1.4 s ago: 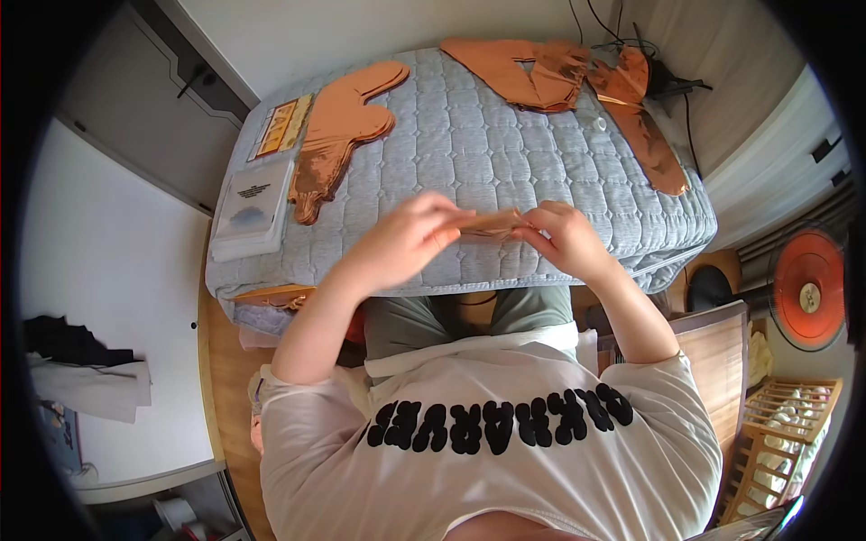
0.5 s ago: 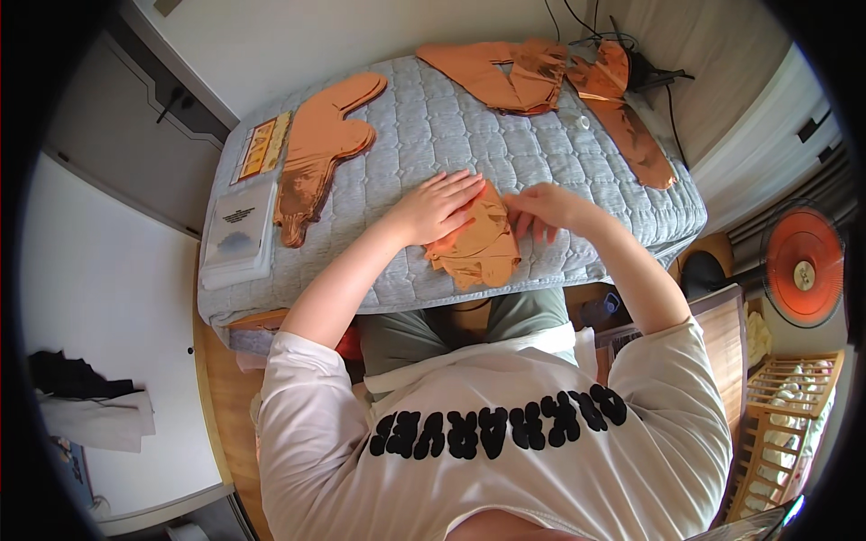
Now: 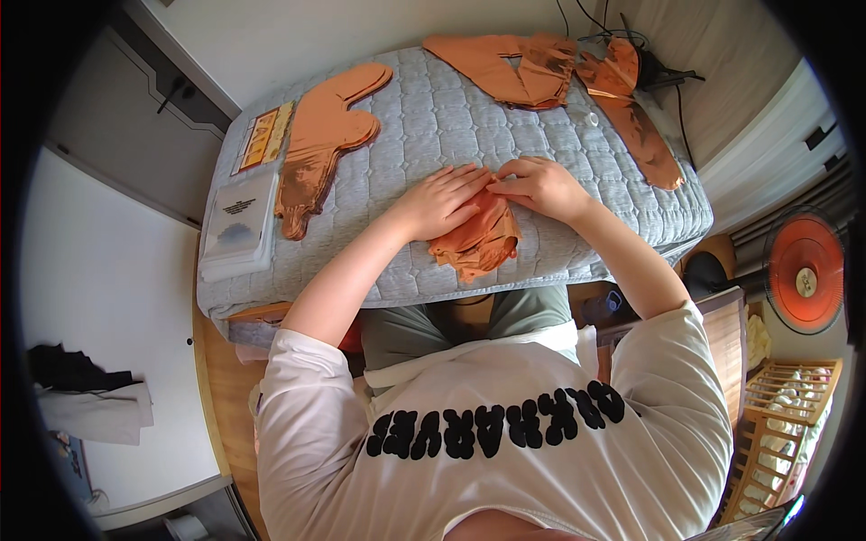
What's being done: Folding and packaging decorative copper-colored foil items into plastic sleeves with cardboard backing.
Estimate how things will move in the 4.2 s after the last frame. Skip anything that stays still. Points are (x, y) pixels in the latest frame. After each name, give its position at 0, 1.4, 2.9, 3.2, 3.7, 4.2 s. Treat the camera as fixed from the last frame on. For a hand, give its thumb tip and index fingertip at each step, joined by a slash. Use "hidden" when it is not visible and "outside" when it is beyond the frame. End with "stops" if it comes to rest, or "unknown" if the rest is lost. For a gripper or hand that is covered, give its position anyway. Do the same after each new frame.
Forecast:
left hand: (476, 211)/(487, 176) (474, 207)/(488, 175) (460, 202)/(486, 173) (483, 215)/(503, 180) (483, 240)/(504, 182) (472, 257)/(504, 181)
right hand: (508, 193)/(494, 185) (507, 204)/(492, 194) (507, 219)/(495, 211) (507, 221)/(496, 212) (514, 247)/(501, 232) (512, 259)/(498, 241)

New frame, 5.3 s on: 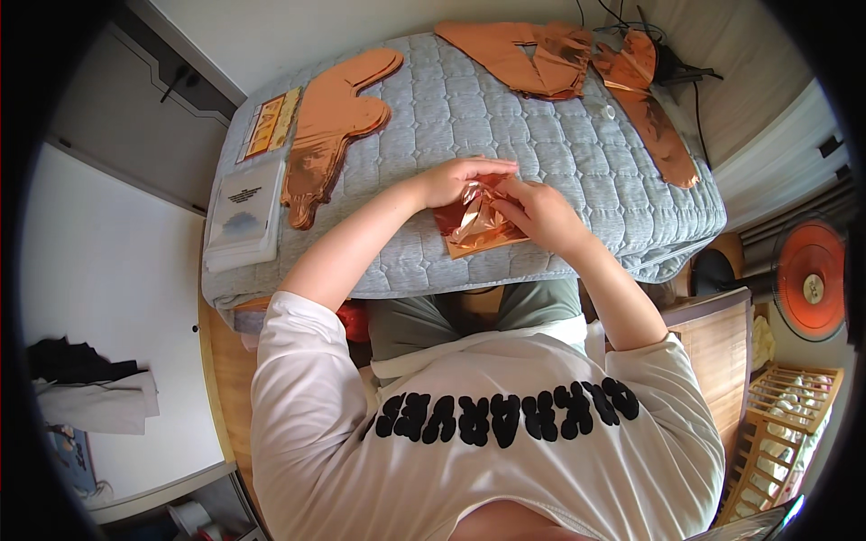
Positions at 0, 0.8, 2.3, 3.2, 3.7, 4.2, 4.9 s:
left hand: (489, 201)/(519, 168) (490, 198)/(507, 157) (480, 186)/(503, 151) (484, 182)/(505, 153) (484, 170)/(502, 144) (477, 178)/(499, 153) (471, 179)/(498, 170)
right hand: (501, 209)/(500, 198) (522, 221)/(504, 208) (497, 195)/(496, 171) (502, 186)/(497, 175) (499, 187)/(495, 175) (497, 181)/(496, 163) (508, 217)/(504, 194)

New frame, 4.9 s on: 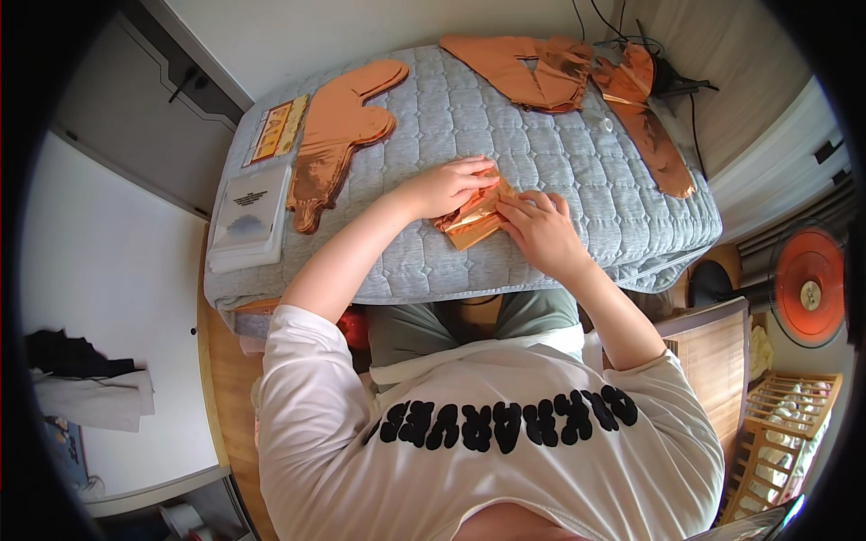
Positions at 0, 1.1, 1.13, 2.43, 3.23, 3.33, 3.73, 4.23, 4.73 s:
left hand: (471, 189)/(497, 181) (486, 210)/(499, 175) (486, 210)/(499, 175) (477, 203)/(493, 165) (446, 247)/(452, 184) (444, 248)/(453, 184) (446, 247)/(453, 181) (487, 274)/(486, 227) (486, 266)/(484, 226)
right hand: (507, 226)/(503, 204) (506, 231)/(501, 196) (507, 236)/(501, 197) (496, 214)/(492, 211) (492, 212)/(492, 210) (492, 212)/(492, 209) (488, 212)/(488, 206) (489, 212)/(488, 205) (510, 249)/(499, 224)

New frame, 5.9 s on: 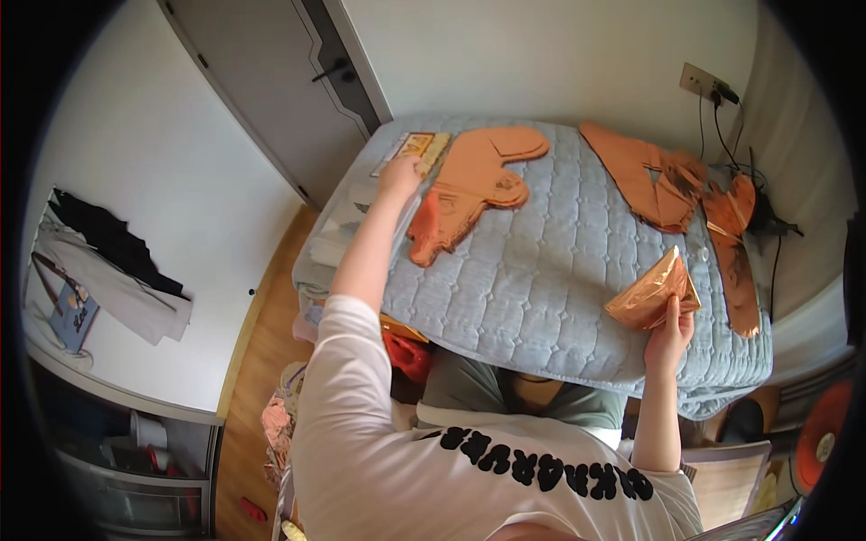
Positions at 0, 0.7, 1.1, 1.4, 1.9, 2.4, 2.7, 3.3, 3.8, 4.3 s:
folded copper foil balloon: (652, 293) (641, 302) (637, 301) (632, 301) (626, 296) (665, 284) (680, 296) (698, 290) (696, 289) (686, 293)
cardboard backing card: (414, 153) (416, 152) (416, 151) (418, 152) (426, 120) (570, 268) (601, 311) stops
small white roll of glue dots: (702, 254) (702, 254) (702, 254) (702, 254) (702, 254) (702, 254) (702, 254) (687, 252) (673, 249) (608, 289)
left hand: (422, 167)/(416, 156) (430, 166)/(426, 162) (430, 161)/(428, 155) (428, 161)/(423, 154) (422, 120)/(411, 123) (536, 224)/(526, 236) (611, 265)/(591, 251) (685, 235)/(688, 230) (672, 251)/(675, 247) (590, 294)/(607, 273)
right hand: (677, 296)/(674, 293) (661, 306)/(657, 309) (658, 305)/(655, 310) (653, 306)/(650, 309) (653, 300)/(650, 302) (687, 295)/(682, 288) (697, 301)/(693, 301) (715, 301)/(713, 294) (715, 299)/(712, 296) (708, 294)/(703, 296)

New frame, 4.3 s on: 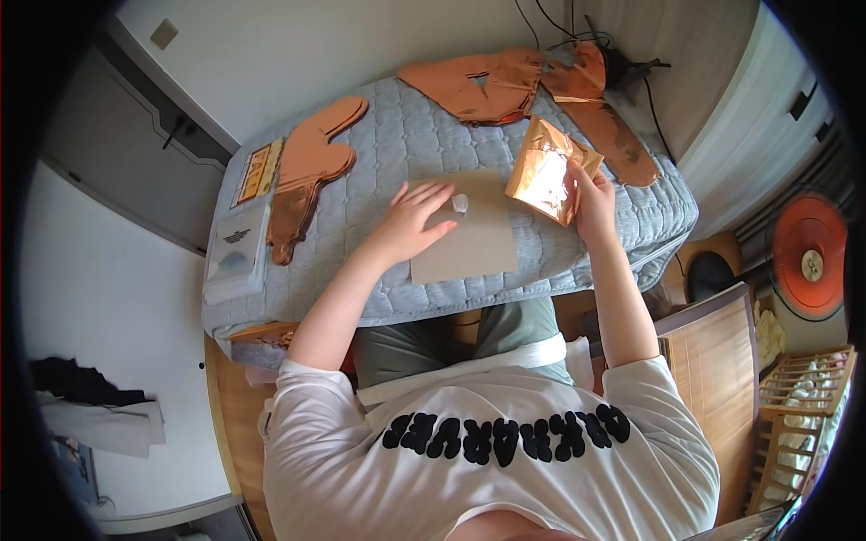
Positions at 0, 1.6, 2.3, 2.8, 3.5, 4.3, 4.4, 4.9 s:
folded copper foil balloon: (549, 172) (476, 216) (468, 223) stops
left hand: (444, 217)/(452, 190) (468, 234)/(463, 191) (459, 250)/(466, 204) (453, 251)/(462, 203) (442, 267)/(463, 207) (488, 249)/(479, 194) (489, 254)/(483, 198) (490, 256)/(490, 209)
right hand: (574, 162)/(571, 167) (482, 202)/(490, 166) (474, 229)/(475, 191) (475, 235)/(472, 185) (510, 256)/(476, 186) unknown

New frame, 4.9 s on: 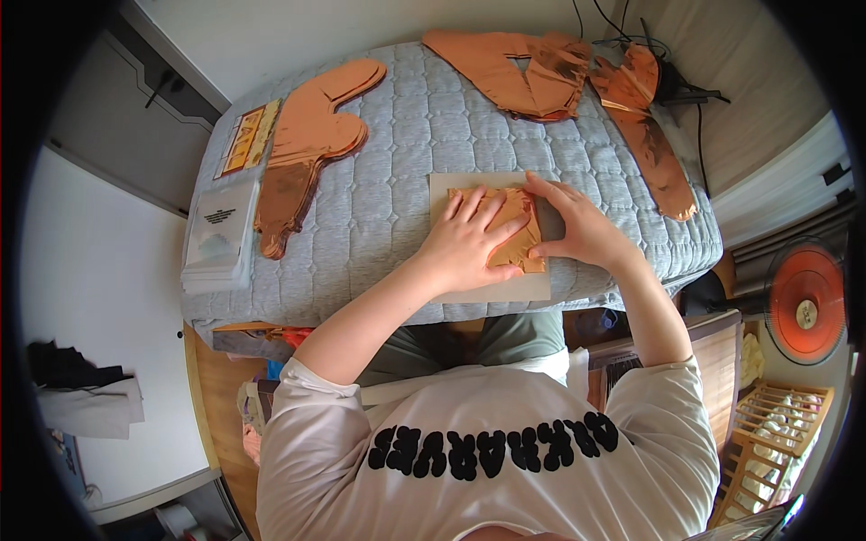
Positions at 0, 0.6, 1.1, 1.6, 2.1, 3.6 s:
left hand: (516, 272)/(523, 220) (514, 273)/(522, 218) (515, 273)/(527, 217) (512, 272)/(524, 217) (513, 273)/(527, 217) (466, 267)/(474, 196)
right hand: (537, 260)/(530, 177) (537, 273)/(535, 187) (658, 345)/(668, 334) (649, 446)/(656, 439) (542, 267)/(537, 238) (492, 212)/(507, 181)

